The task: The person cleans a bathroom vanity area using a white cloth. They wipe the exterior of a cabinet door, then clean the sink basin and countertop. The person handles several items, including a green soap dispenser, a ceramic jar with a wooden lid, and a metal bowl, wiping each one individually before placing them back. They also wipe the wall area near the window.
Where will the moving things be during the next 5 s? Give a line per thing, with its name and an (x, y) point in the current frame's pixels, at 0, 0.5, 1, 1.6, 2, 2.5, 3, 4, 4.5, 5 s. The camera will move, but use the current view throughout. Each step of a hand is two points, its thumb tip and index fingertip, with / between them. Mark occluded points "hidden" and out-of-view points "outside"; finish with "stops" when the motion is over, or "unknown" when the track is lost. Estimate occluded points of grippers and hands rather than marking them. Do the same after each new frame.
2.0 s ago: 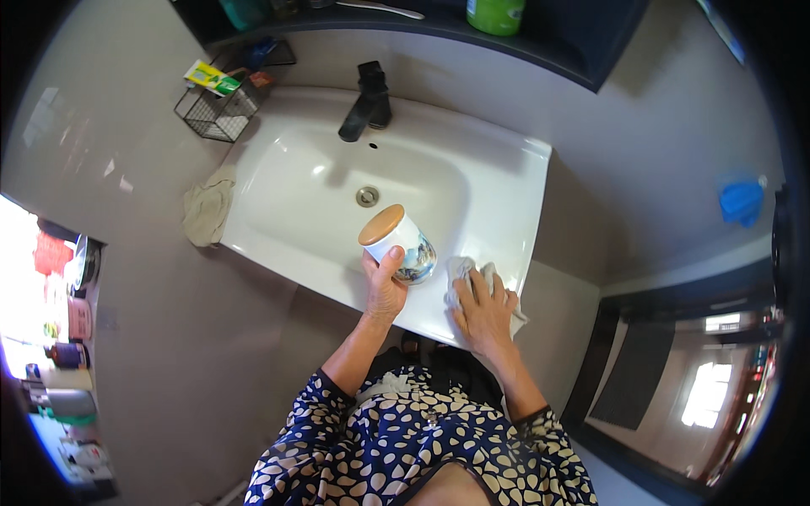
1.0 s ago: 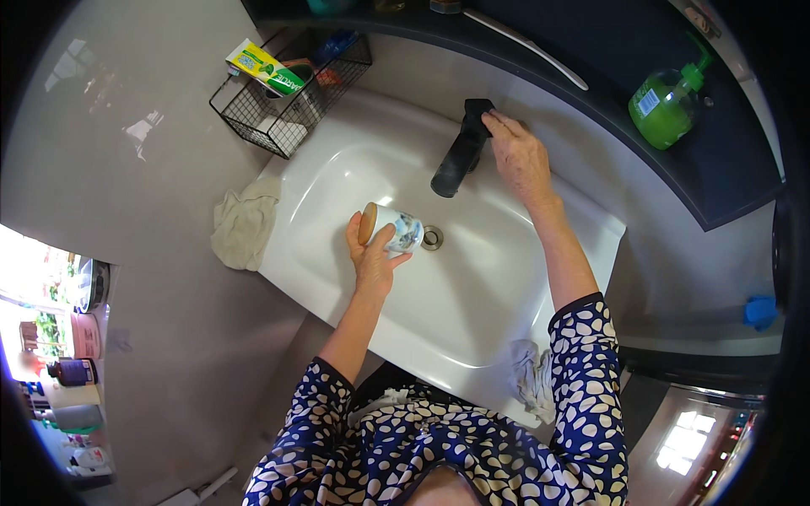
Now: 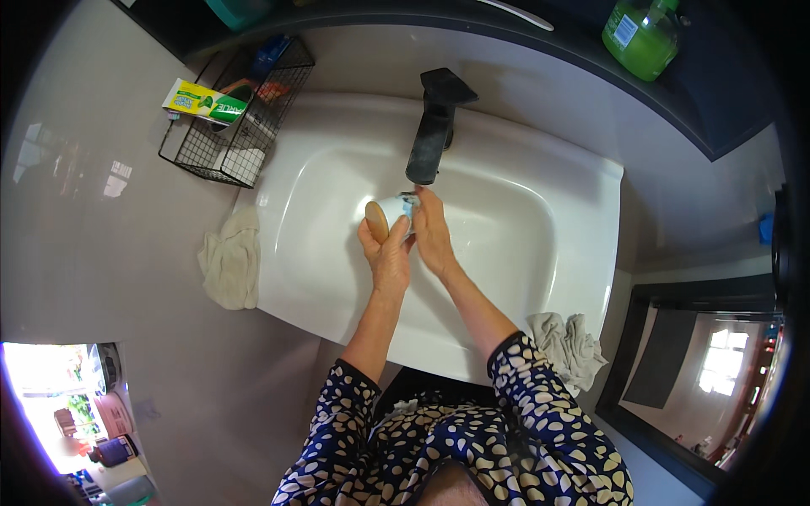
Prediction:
white ceramic jar with blue pattern: (397, 215) (401, 212) (405, 216) (409, 217) (410, 213) (424, 218) (416, 214) (398, 204) (390, 218) (390, 238)
round wooden jar lid: (376, 221) (382, 215) (383, 220) (386, 223) (383, 215) (399, 221) (386, 216) (369, 204) (360, 208) (361, 226)
left hand: (403, 217)/(376, 210) (411, 219)/(386, 202) (411, 229)/(383, 204) (417, 241)/(392, 198) (411, 231)/(380, 199) (421, 238)/(398, 192) (411, 231)/(381, 198) (403, 209)/(371, 193) (390, 216)/(367, 202) (391, 239)/(368, 220)
right hand: (419, 205)/(416, 190) (418, 206)/(409, 194) (420, 193)/(414, 193) (408, 192)/(404, 192) (425, 189)/(412, 190) (412, 186)/(408, 196) (425, 196)/(416, 193) (419, 184)/(406, 189) (487, 146)/(485, 103) (502, 188)/(491, 148)

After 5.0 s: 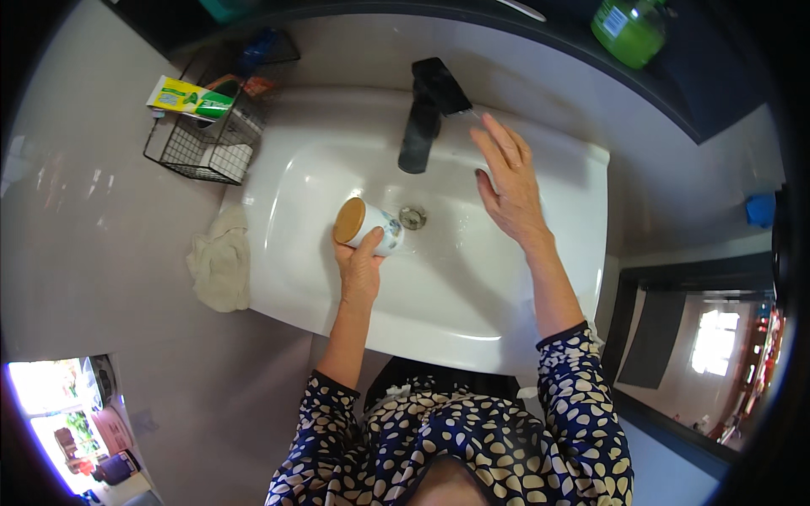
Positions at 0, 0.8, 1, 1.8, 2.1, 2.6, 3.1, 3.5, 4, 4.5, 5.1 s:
white ceramic jar with blue pattern: (378, 230) (401, 256) (424, 262) (443, 282) (419, 266) (465, 282) (536, 284) (602, 315) (602, 313) (595, 322) (589, 313)
round wooden jar lid: (349, 220) (370, 244) (392, 246) (421, 258) (408, 242) (446, 244) (523, 259) (593, 288) (597, 287) (599, 296) (601, 289)
white cleaning cloth: (595, 342) (541, 303) (539, 286) (468, 249) (470, 283) (520, 263) (622, 328) (686, 351) (679, 333) (686, 365) (652, 320)
left hand: (380, 232)/(356, 214) (390, 252)/(384, 234) (393, 253)/(405, 235) (439, 275)/(415, 239) (408, 258)/(410, 226) (427, 265)/(443, 229) (538, 290)/(521, 234) (611, 325)/(586, 251) (612, 317)/(588, 259) (624, 327)/(594, 256) (613, 317)/(575, 258)
right hand: (488, 175)/(476, 136) (526, 319)/(530, 298) (516, 290)/(523, 269) (456, 234)/(446, 217) (443, 308)/(454, 256) (490, 242)/(502, 218) (550, 314)/(582, 263) (638, 293)/(614, 250) (621, 303)/(629, 281) (653, 304)/(631, 280) (625, 259)/(603, 252)

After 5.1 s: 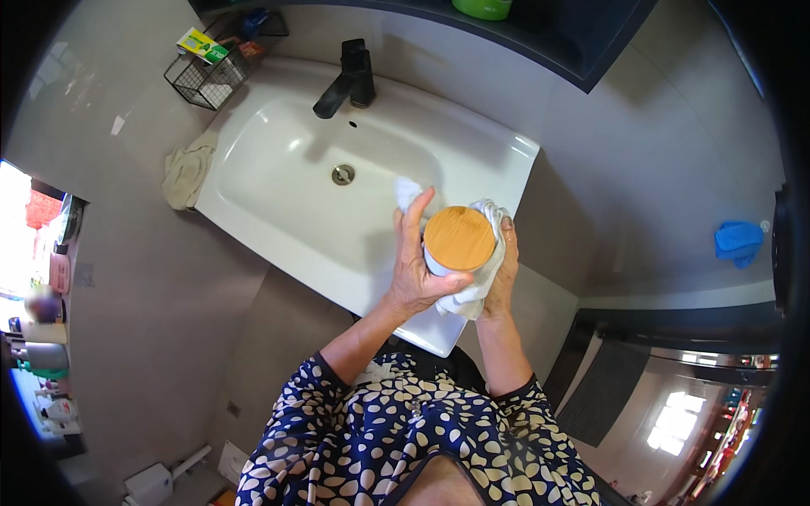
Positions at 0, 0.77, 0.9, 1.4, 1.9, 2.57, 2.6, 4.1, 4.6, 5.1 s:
white ceramic jar with blue pattern: (445, 264) (444, 265) (444, 270) (428, 254) (424, 260) (428, 284) (420, 281) (426, 277) stops
round wooden jar lid: (458, 238) (415, 244) (418, 250) (399, 228) (423, 245) (433, 267) (427, 262) (480, 246) (474, 252) (443, 273)
white cleaning cloth: (486, 259) (464, 256) (464, 258) (455, 274) (479, 276) (475, 259) (469, 261) (440, 327) stops
left hand: (472, 276)/(431, 198) (439, 284)/(425, 207) (440, 295)/(428, 211) (413, 262)/(415, 205) (455, 280)/(432, 217) (455, 296)/(430, 236) (451, 292)/(424, 234) (458, 305)/(422, 241) (457, 303)/(427, 241) (457, 299)/(421, 238)
right hand: (503, 221)/(479, 210) (486, 218)/(460, 207) (487, 226)/(462, 217) (480, 248)/(462, 228) (490, 247)/(486, 238) (491, 234)/(479, 228) (471, 246)/(471, 236) (522, 241)/(470, 222) (490, 268)/(471, 225) (434, 304)/(435, 256)

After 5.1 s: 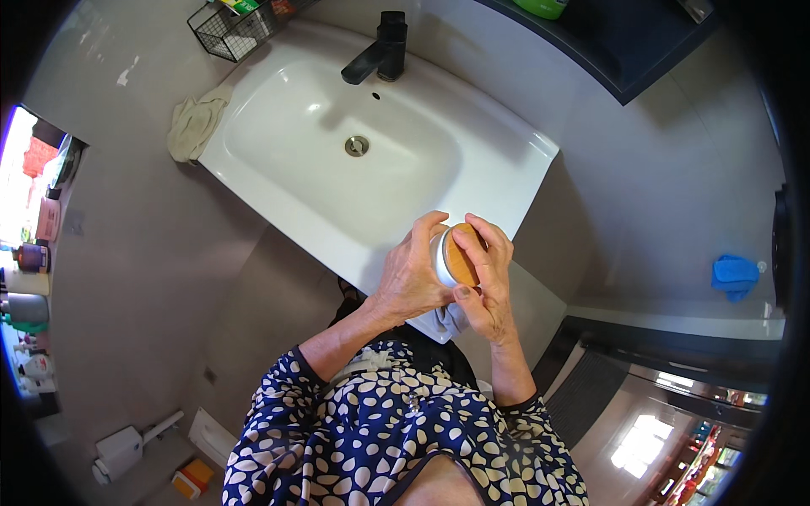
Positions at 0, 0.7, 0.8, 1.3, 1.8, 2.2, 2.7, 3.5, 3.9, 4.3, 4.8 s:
white ceramic jar with blue pattern: (444, 259) (414, 255) (411, 251) (414, 256) (417, 262) (420, 267) (426, 261) (410, 246) (425, 230) (398, 197) (393, 191)
round wooden jar lid: (463, 254) (412, 221) (406, 217) (420, 233) (434, 250) (445, 264) (426, 224) (415, 206) (426, 186) (375, 164) (368, 167)
white cleaning cloth: (449, 318) (449, 272) (451, 267) (430, 261) (431, 250) (471, 237) (468, 238) (457, 235) (460, 256) (430, 264) (456, 210)
left hand: (470, 284)/(441, 216) (428, 255)/(407, 200) (421, 251)/(402, 200) (444, 273)/(414, 218) (443, 273)/(416, 218) (449, 292)/(425, 224) (433, 256)/(417, 202) (414, 239)/(423, 193) (409, 210)/(430, 176) (375, 175)/(398, 167) (380, 176)/(404, 173)
right hand: (451, 285)/(457, 236) (435, 299)/(446, 263) (428, 299)/(436, 267) (427, 270)/(441, 232) (430, 272)/(434, 241) (468, 229)/(465, 206) (475, 223)/(464, 206) (464, 211)/(453, 198) (459, 221)/(438, 212) (435, 264)/(456, 236) (440, 233)/(468, 199)

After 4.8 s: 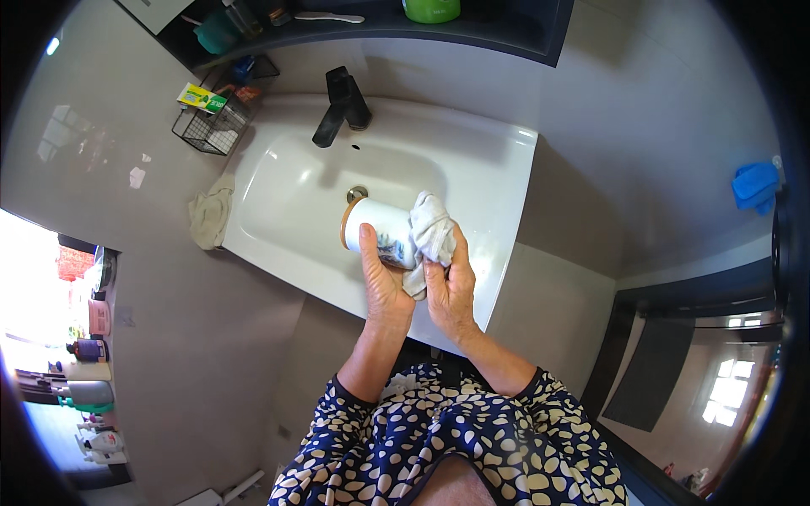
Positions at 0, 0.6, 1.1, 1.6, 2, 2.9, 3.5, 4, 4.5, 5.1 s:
white ceramic jar with blue pattern: (381, 234) (396, 238) (442, 268) (438, 184) (495, 1) (526, 1) stops
round wooden jar lid: (348, 221) (369, 221) (408, 249) (400, 155) outside outside outside outside hidden hidden
white cleaning cloth: (430, 237) (446, 260) (469, 237) (462, 277) (451, 289) (459, 276) (497, 194) (468, 252) (286, 264) (300, 291)
left hand: (358, 227)/(386, 215) (366, 235)/(394, 217) (432, 287)/(407, 214) (438, 192)/(395, 131) outside (540, 42)/outside (335, 274)/(321, 258) (274, 251)/(263, 238) (228, 222)/(216, 211) (225, 164)/(210, 152)
right hand: (427, 260)/(444, 221) (434, 290)/(447, 247) (445, 217)/(427, 217) (464, 260)/(457, 267) (458, 278)/(469, 281) (466, 290)/(474, 257) (502, 199)/(510, 175) (467, 266)/(481, 245) (298, 276)/(288, 258) (306, 303)/(301, 280)

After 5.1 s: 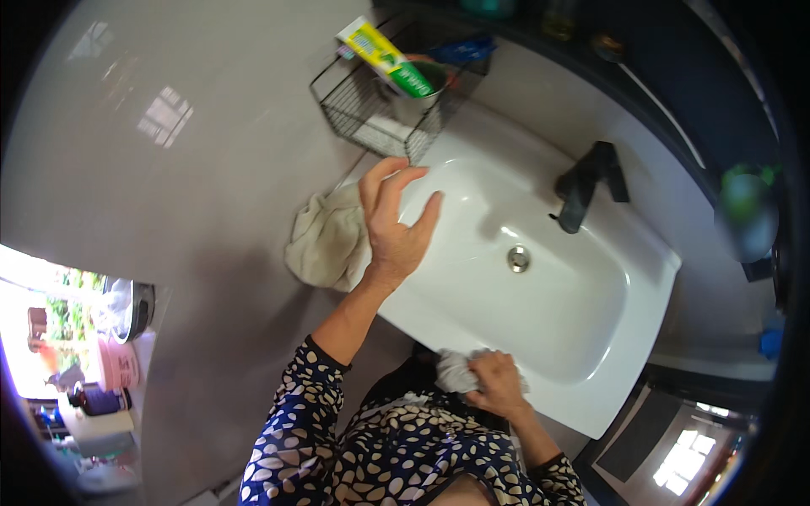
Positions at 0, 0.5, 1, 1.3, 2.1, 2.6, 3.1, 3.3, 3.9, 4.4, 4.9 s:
white cleaning cloth: (463, 371) (394, 325) (400, 187) (367, 219) (501, 138) (462, 166) (536, 164) (536, 155) (409, 185) (361, 258) (438, 302)
beige rag: (328, 238) (333, 228) (301, 301) (299, 329) (302, 275) (294, 273) (299, 261) (298, 262) (309, 266) (319, 276) (313, 241)
left hand: (430, 197)/(415, 170) (334, 247)/(328, 230) (296, 317)/(290, 305) (291, 343)/(288, 328) (323, 268)/(303, 267) (323, 262)/(301, 269) (330, 259)/(310, 260) (331, 261)/(311, 262) (325, 263)/(314, 260) (313, 259)/(308, 256) (345, 233)/(336, 222)
right hand: (468, 385)/(470, 361) (386, 332)/(380, 305) (410, 173)/(421, 165) (338, 234)/(337, 215) (498, 144)/(514, 137) (423, 141)/(431, 122) (533, 176)/(542, 167) (527, 171)/(542, 159) (382, 181)/(378, 167) (343, 276)/(343, 260) (416, 305)/(428, 296)

